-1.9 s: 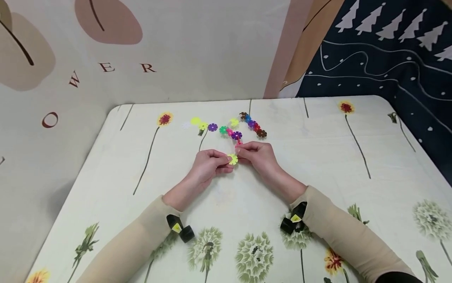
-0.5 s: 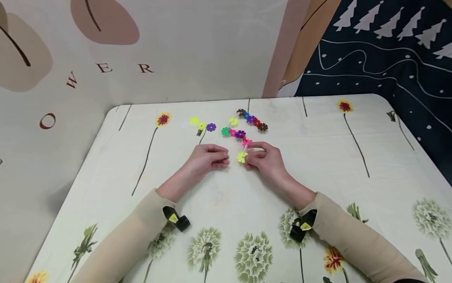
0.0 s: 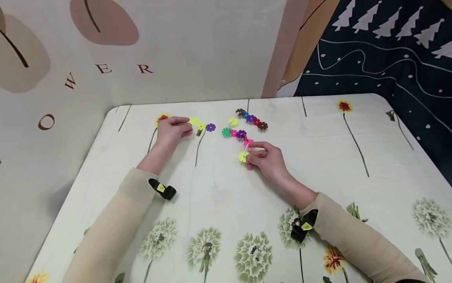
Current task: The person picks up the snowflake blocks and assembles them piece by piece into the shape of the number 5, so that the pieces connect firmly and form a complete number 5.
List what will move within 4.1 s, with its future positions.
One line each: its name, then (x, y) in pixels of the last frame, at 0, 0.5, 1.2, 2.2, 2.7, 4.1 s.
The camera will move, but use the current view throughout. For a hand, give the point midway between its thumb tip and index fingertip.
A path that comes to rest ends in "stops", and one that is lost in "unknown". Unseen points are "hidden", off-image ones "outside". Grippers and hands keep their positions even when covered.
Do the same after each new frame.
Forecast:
white snowflake block: (184, 124) (184, 125) (185, 125) (227, 159) (235, 157) (235, 153)
left hand: (184, 123) (176, 122) (178, 125) (218, 155) (227, 157) (228, 155)

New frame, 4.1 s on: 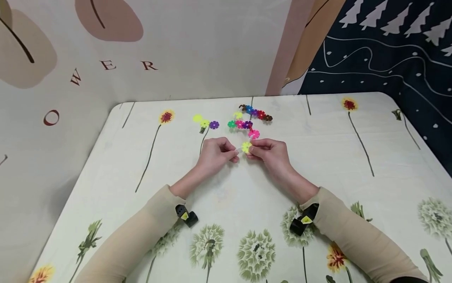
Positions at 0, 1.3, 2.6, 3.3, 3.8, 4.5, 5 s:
white snowflake block: (239, 151) (242, 151) (241, 152) (246, 152) stops
yellow snowflake block: (198, 119) (198, 119) (198, 119) (198, 119) (196, 119) (193, 125) (198, 139)
left hand: (231, 153) (233, 152) (227, 150) (188, 115) (190, 119) (188, 125) (192, 136)

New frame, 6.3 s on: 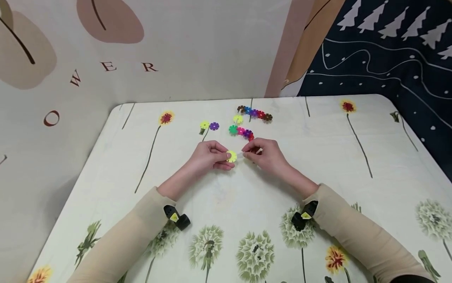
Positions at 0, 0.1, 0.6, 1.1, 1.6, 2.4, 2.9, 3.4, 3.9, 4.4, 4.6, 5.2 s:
yellow snowflake block: hidden hidden hidden hidden (248, 150) (259, 147) (261, 146) (263, 142) stops
yellow snowflake block: (232, 156) (231, 157) (233, 158) (234, 161) (238, 159) (249, 158) (252, 159) (255, 155) stops
purple snowflake block: (214, 127) (214, 127) (214, 127) (214, 127) (214, 127) (214, 127) (214, 127) (215, 126) (213, 133) (229, 145) (242, 152) (245, 154)
left hand: (223, 154) (223, 154) (224, 155) (224, 159) (229, 157) (239, 157) (217, 138) (209, 124) (207, 132) (222, 147) (234, 154) (238, 156)
right hand: (238, 154) (238, 154) (236, 155) (235, 157) (244, 154) (248, 159) (250, 157) (254, 153) stops

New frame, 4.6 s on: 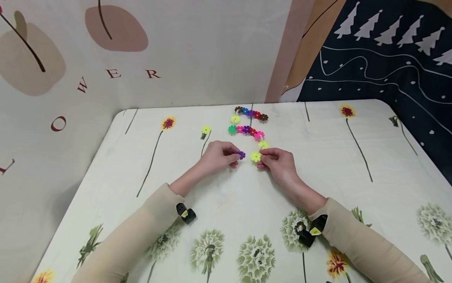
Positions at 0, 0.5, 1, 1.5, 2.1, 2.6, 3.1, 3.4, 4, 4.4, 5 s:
purple snowflake block: (242, 155) (245, 157) (245, 157) (247, 155) stops
left hand: (234, 157) (238, 159) (238, 159) (241, 158) (242, 156) (241, 157) (242, 158) (243, 158) (221, 145) (198, 128) (204, 136)

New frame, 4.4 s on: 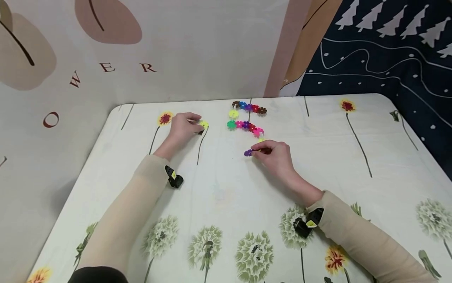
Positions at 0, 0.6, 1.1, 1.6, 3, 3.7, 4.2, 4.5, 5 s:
yellow snowflake block: (203, 124) (209, 132) (229, 147) (236, 152) (239, 156) (240, 162) stops
left hand: (196, 123) (201, 131) (220, 145) (228, 150) (231, 153) (221, 141) (222, 107) (228, 103) (229, 105)
right hand: (247, 151) (246, 151) (245, 150) (243, 151) (242, 154) (249, 157) (264, 142) (258, 143) (254, 145)

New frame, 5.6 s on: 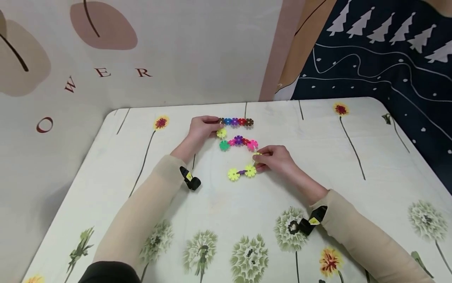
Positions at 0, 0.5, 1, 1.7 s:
multicolored snowflake block chain: (239, 141) (241, 147) stops
yellow snowflake block: (257, 156) (258, 168) (255, 174) (253, 175)
yellow snowflake block: (250, 171) (250, 182) (246, 188) (244, 188)
purple snowflake block: (242, 172) (242, 183) (237, 189) (234, 188)
yellow snowflake block: (234, 175) (233, 184) (228, 191) (225, 190)
right hand: (250, 156) (251, 166) (249, 171) (249, 173)

